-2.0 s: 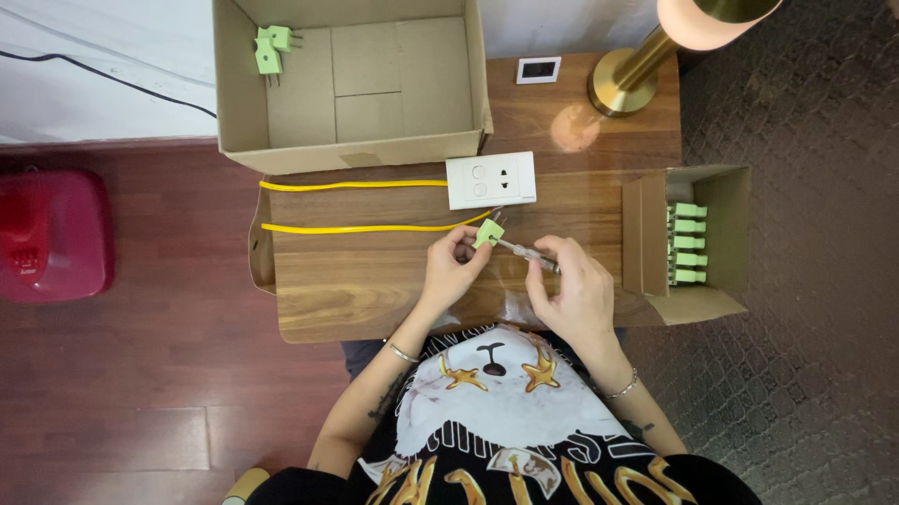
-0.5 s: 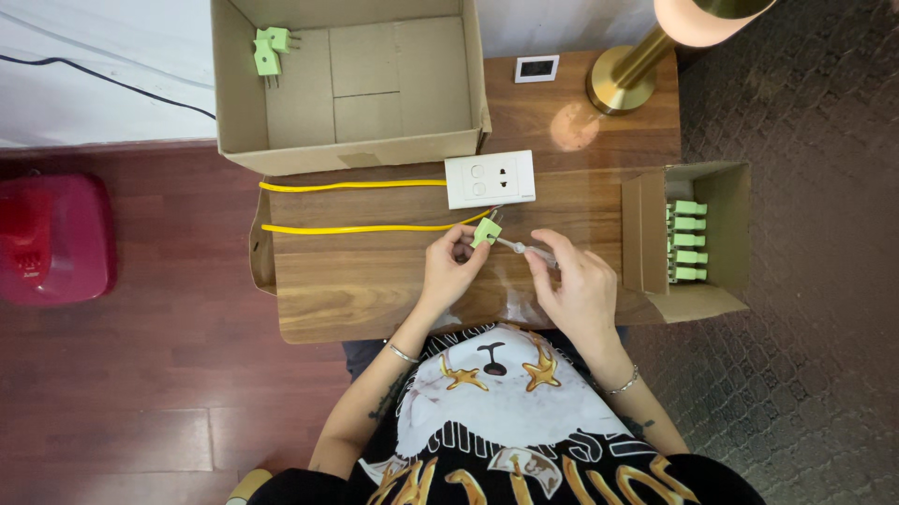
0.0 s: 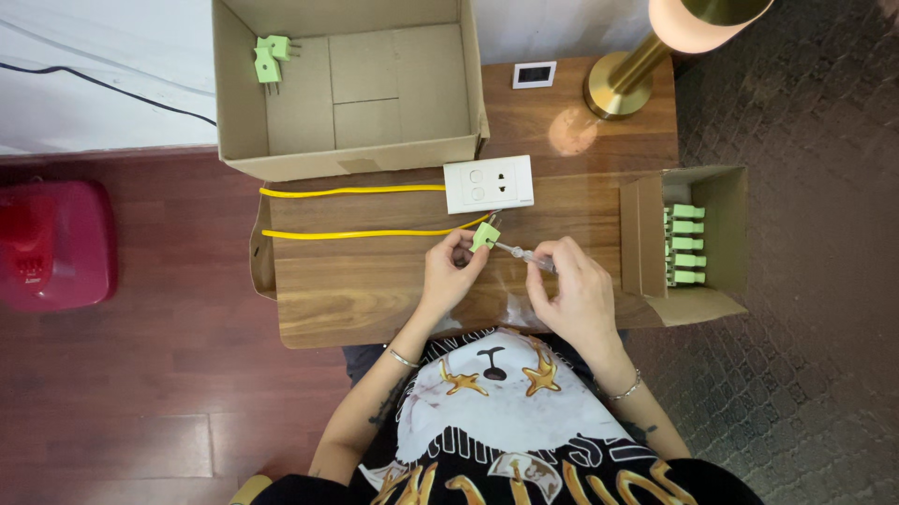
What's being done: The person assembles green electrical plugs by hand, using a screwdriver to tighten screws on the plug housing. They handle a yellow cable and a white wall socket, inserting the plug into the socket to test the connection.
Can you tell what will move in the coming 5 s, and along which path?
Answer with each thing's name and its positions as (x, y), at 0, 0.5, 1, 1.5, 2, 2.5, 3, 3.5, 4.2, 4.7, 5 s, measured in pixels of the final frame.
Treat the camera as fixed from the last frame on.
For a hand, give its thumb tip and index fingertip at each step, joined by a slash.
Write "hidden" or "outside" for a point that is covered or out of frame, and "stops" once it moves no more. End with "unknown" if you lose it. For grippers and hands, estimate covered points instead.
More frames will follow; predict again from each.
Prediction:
clear-handled screwdriver: (523, 254) (523, 254) (519, 256) (516, 257) (513, 259) (514, 261) (513, 263) (514, 264) (533, 260) (560, 213) (559, 208)
right hand: (532, 266)/(536, 259) (522, 267)/(535, 257) (527, 266)/(534, 262) (531, 270)/(531, 261) (519, 265)/(538, 267) (515, 268)/(538, 270) (517, 270)/(525, 264) (516, 262)/(533, 269) (542, 259)/(548, 256) (563, 223)/(575, 224) (558, 216)/(569, 217)

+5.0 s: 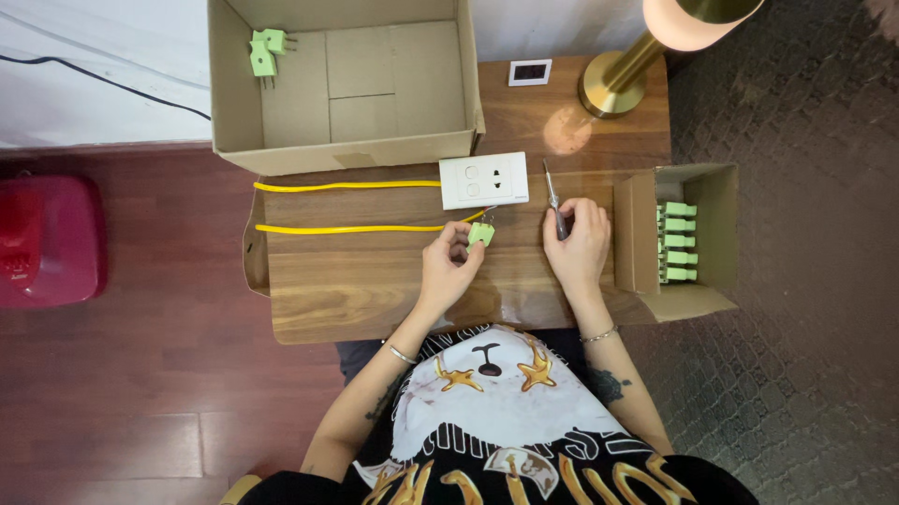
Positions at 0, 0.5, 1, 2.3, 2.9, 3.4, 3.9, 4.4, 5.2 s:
green two-pin plug: (480, 234) (505, 248) (695, 211) hidden hidden hidden hidden hidden hidden
green two-pin plug: (263, 60) (263, 60) (263, 60) (263, 60) hidden hidden (398, 103) (481, 238) (490, 247)
left hand: (480, 246)/(476, 235) (504, 262)/(497, 244) (693, 220)/(703, 196) (652, 186)/(664, 190) (279, 75)/(275, 23) (273, 63)/(274, 31) (409, 123)/(407, 96) (490, 253)/(494, 211) (490, 258)/(490, 235)
right hand: (552, 213)/(563, 214) (558, 210)/(570, 204) (570, 209)/(580, 197) (575, 206)/(579, 196) (579, 205)/(578, 200) (579, 204)/(578, 199) (576, 206)/(575, 201) (572, 206)/(573, 197) (565, 210)/(567, 201)

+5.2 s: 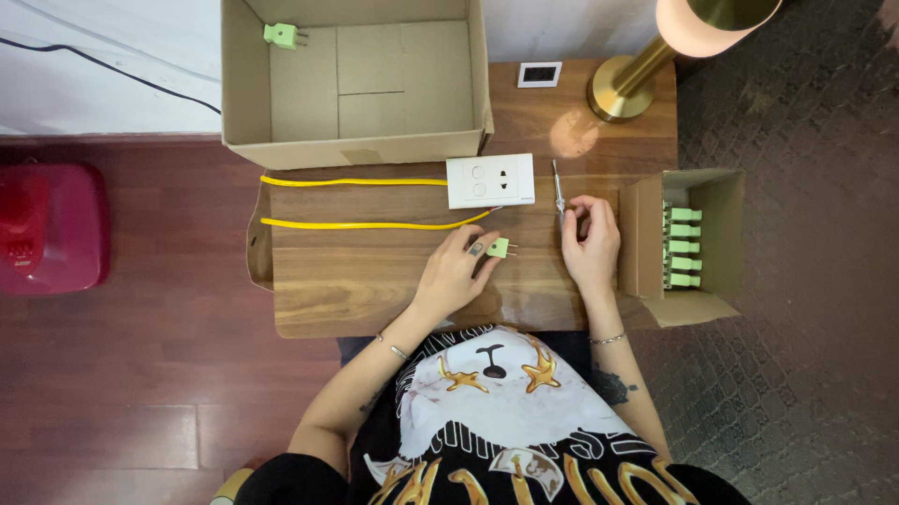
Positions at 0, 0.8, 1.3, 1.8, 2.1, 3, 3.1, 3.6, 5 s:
clear-handled screwdriver: (560, 203) (564, 195) (571, 187) (534, 196) (528, 194) (509, 215) (511, 221) (522, 215) (525, 219)
right hand: (571, 213)/(574, 205) (556, 222)/(572, 222) (562, 220)/(579, 216) (517, 221)/(528, 218) (511, 220)/(524, 214) (501, 236)/(498, 238) (508, 236)/(498, 243) (505, 242)/(516, 221) (506, 242)/(505, 215)

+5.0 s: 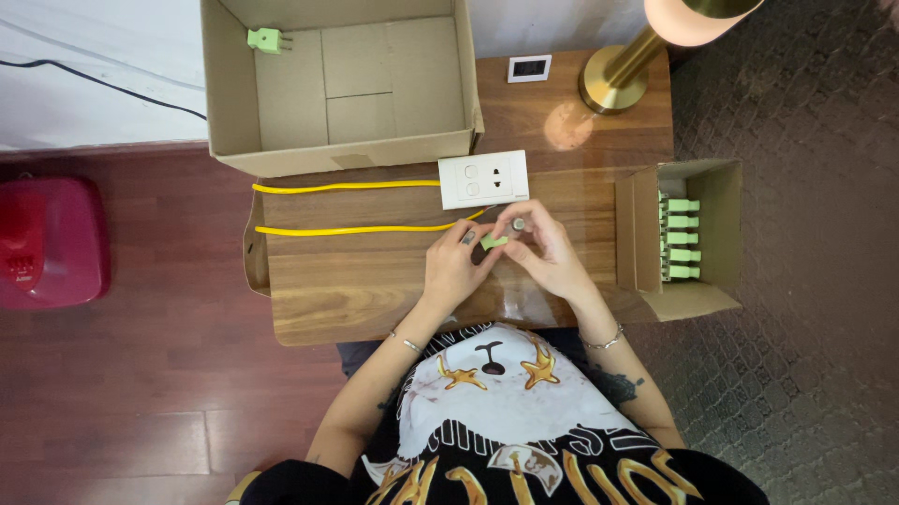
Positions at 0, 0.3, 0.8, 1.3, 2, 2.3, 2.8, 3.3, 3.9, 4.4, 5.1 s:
clear-handled screwdriver: (515, 227) (515, 236) (516, 234) (510, 226) (508, 234) (510, 227) (507, 238) (512, 233) (539, 235) (569, 188) (564, 184)
right hand: (503, 242)/(500, 214) (494, 248)/(505, 233) (496, 249)/(508, 222) (516, 228)/(494, 221) (497, 239)/(498, 225) (513, 233)/(495, 212) (490, 247)/(499, 232) (508, 241)/(507, 224) (538, 236)/(543, 222) (573, 208)/(579, 211) (548, 222)/(544, 216)

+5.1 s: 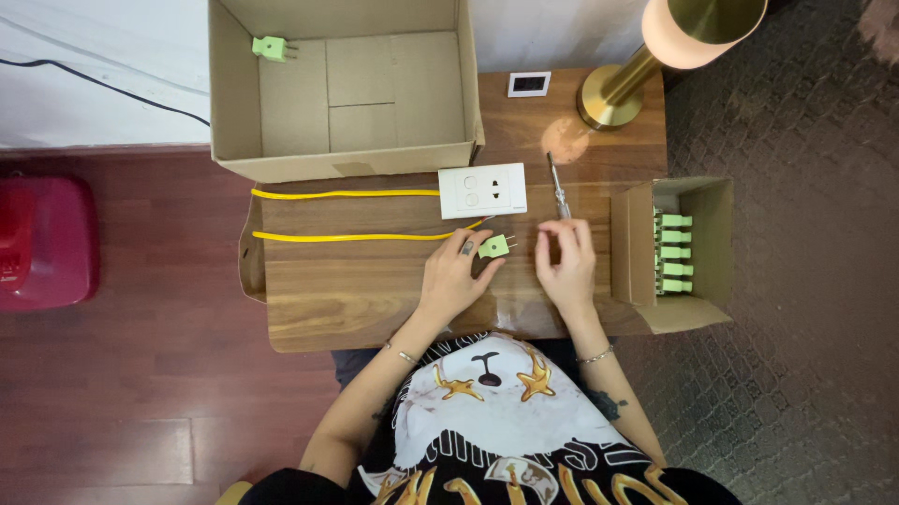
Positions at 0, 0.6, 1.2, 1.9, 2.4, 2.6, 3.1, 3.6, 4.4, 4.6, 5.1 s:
green plug cover: hidden hidden hidden (498, 260) (510, 232) (507, 238) (505, 240) (517, 234) stops
left hand: (498, 262)/(489, 235) (491, 265)/(487, 243) (488, 278)/(487, 256) stops
right hand: (545, 234)/(541, 228) (528, 239)/(523, 232) (500, 275)/(502, 250) (503, 271)/(501, 249) (518, 242)/(517, 227) (518, 244)/(511, 238) (516, 244)/(509, 240) (527, 246)/(520, 238) (516, 258)/(516, 258) (517, 258)/(516, 259) (527, 252)/(527, 253)

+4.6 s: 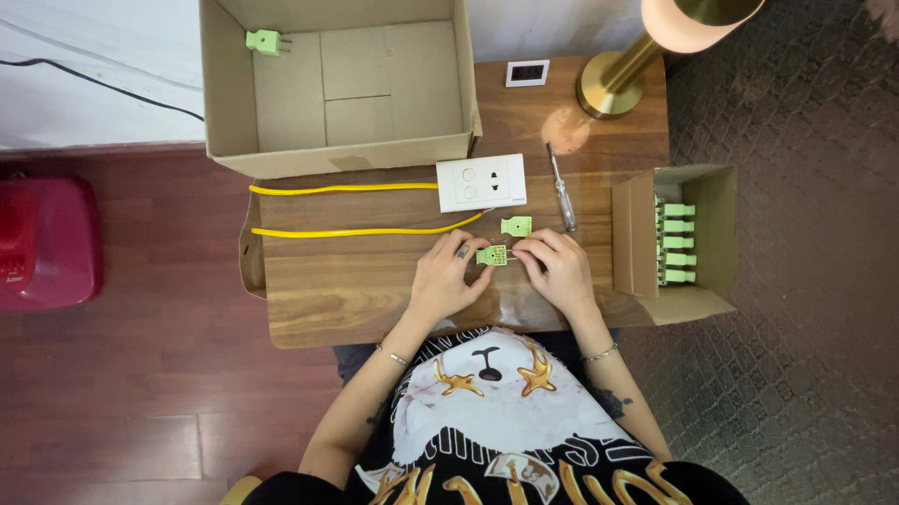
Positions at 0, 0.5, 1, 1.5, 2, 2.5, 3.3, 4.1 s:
yellow cable: (369, 231) (369, 231) (369, 231) (369, 231) (369, 231) (369, 231) (370, 239) (369, 252)
left hand: (488, 271)/(486, 248) (488, 271)/(487, 248) (488, 270)/(486, 248) (488, 270)/(487, 248) (487, 271)/(486, 248) (486, 271)/(486, 245) (473, 236)/(473, 225) (479, 263)/(475, 259)
right hand: (516, 250)/(515, 251) (526, 244)/(526, 245) (516, 256)/(515, 250) (513, 262)/(511, 259) (524, 251)/(522, 251) (523, 248)/(521, 245) (501, 266)/(504, 246) (501, 265)/(503, 245)

